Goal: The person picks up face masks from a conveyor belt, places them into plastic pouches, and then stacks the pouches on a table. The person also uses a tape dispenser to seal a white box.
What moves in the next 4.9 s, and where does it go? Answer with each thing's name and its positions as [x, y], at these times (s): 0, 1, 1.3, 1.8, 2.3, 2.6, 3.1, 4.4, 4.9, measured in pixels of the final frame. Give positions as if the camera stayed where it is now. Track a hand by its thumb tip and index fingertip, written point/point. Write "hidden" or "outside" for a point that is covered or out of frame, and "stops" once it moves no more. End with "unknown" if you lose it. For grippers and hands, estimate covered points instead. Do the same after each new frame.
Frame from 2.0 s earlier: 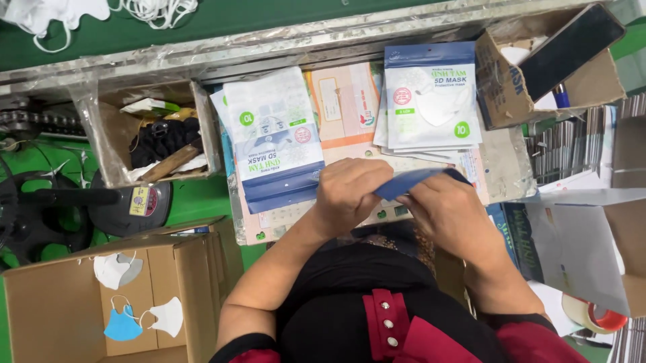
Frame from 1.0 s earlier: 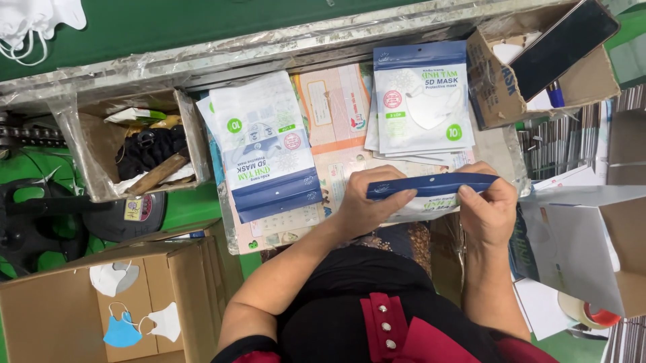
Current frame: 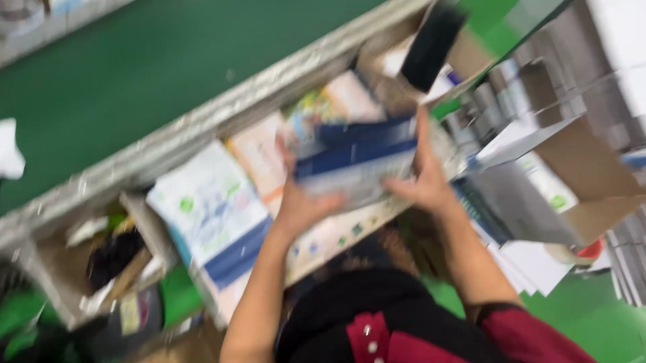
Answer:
single blue-and-white mask pouch: [355, 169] outside [586, 202] [621, 214] [621, 214] hidden hidden hidden hidden
stack of filled mask pouches: [355, 141] outside [563, 189] hidden hidden hidden hidden hidden hidden
white cardboard box: [530, 192] [530, 192] [530, 192] [568, 201] [544, 204] [524, 198] [537, 188] [528, 184] [501, 188]
orange tape dispenser: [583, 250] [583, 250] [583, 250] [583, 250] [583, 250] [583, 250] [583, 250] outside [550, 193]
left hand: [347, 200]/[295, 141] [372, 212]/[341, 155] [410, 212]/[407, 163] [525, 180]/[532, 135] [532, 176]/[545, 173] [521, 189]/[524, 184] [520, 194]/[520, 189] [504, 192]/[533, 172] [546, 112]/[540, 138]
right hand: [387, 185]/[418, 118] outside [561, 202]/[573, 187] [600, 258]/[607, 236] [550, 229]/[569, 212] [520, 200]/[548, 189] [591, 220]/[618, 209] outside [572, 231]/[562, 207]

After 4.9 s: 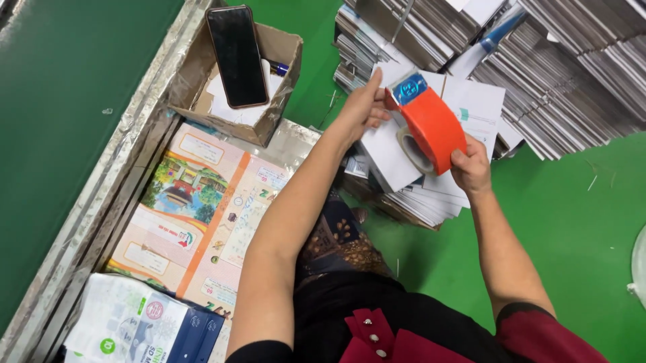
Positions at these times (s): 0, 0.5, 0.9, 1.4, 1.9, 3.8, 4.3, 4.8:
orange tape dispenser: [427, 129] [429, 130] [423, 125] [418, 130] [435, 132] [482, 160] stops
left hand: [377, 71]/[390, 92] [398, 71]/[398, 86] [392, 80]/[399, 82] [368, 89]/[359, 83] [400, 86]/[380, 99] outside outside [382, 105]/[361, 51]
right hand: [458, 152]/[443, 135] [457, 157]/[442, 135] [458, 153]/[440, 129] [435, 137]/[427, 134] [454, 137]/[441, 137] [599, 77]/outside unknown

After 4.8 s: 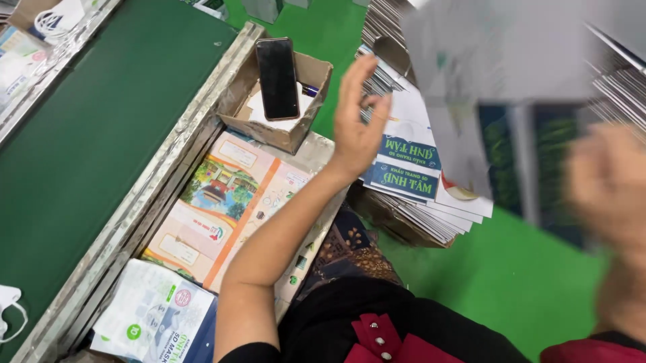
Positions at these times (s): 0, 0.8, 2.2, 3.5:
orange tape dispenser: [456, 190] hidden hidden [565, 116]
printed thank-you box: hidden [439, 153] [420, 121] [433, 112]
left hand: [388, 97]/[369, 54] [397, 127]/[371, 73] [400, 86]/[389, 89] [423, 99]/[419, 69]

